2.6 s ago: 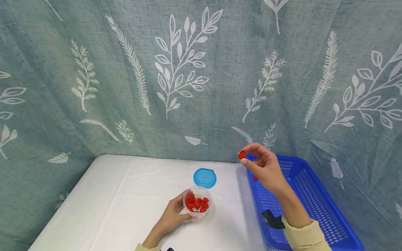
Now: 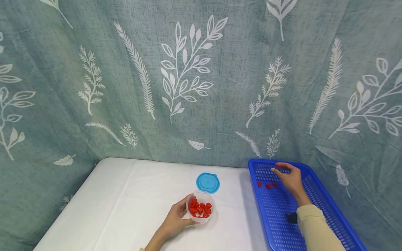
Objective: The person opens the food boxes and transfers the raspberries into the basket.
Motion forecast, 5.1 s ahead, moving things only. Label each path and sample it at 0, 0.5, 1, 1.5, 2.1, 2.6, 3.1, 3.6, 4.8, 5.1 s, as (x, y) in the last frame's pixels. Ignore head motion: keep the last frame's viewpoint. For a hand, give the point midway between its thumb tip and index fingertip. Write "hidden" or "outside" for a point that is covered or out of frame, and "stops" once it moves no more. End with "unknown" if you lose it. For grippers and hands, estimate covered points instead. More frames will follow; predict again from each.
red raspberry: hidden hidden hidden hidden hidden hidden hidden hidden (210, 194) (233, 178)
right hand: (276, 165) (262, 139) (237, 140) (215, 176) (210, 200) (208, 202) (206, 204) (204, 203) (214, 194) (236, 177)

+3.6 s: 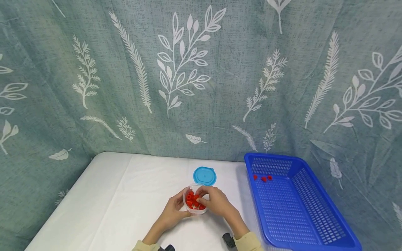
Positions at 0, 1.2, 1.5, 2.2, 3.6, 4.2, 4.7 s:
red raspberry: hidden (208, 187) (231, 172) (265, 153) (278, 177) stops
right hand: (201, 196) (211, 187) (233, 171) (264, 152) (278, 176) (279, 178) (281, 169)

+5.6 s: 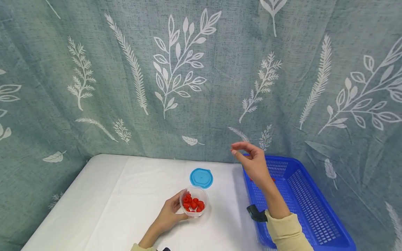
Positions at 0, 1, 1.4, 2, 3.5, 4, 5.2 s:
right hand: (235, 148) (202, 195) (197, 201) (197, 204) (201, 198) (202, 199) (237, 171)

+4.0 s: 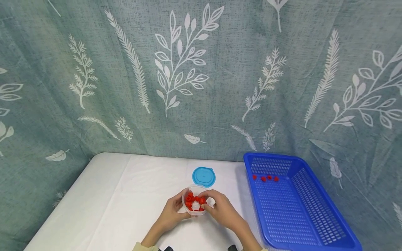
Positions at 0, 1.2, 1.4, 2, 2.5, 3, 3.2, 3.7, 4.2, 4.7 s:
red raspberry: hidden (239, 169) (244, 163) (257, 163) (262, 176) (260, 182) stops
right hand: (205, 198) (240, 170) (244, 164) (257, 164) (263, 177) (261, 183) (261, 182) (263, 177) (253, 149) (219, 170)

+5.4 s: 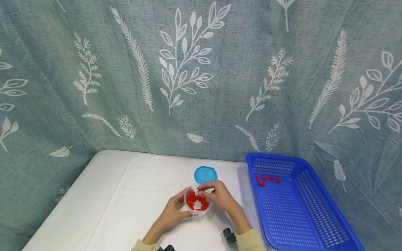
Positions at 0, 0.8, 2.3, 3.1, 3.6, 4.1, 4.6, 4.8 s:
right hand: (203, 188) (201, 193) (198, 194) (199, 194) (202, 192) (201, 198) stops

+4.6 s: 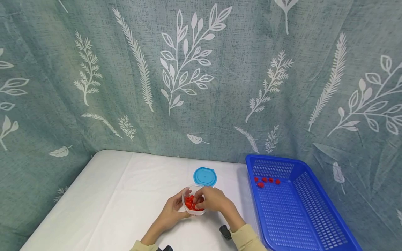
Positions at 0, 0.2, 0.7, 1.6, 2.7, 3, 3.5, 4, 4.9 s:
red raspberry: hidden hidden hidden hidden (230, 177) (254, 161) (268, 170) (269, 178) (270, 184)
right hand: (201, 203) (200, 202) (199, 202) (203, 195) (232, 179) (255, 163) (269, 169) (271, 178) (270, 183)

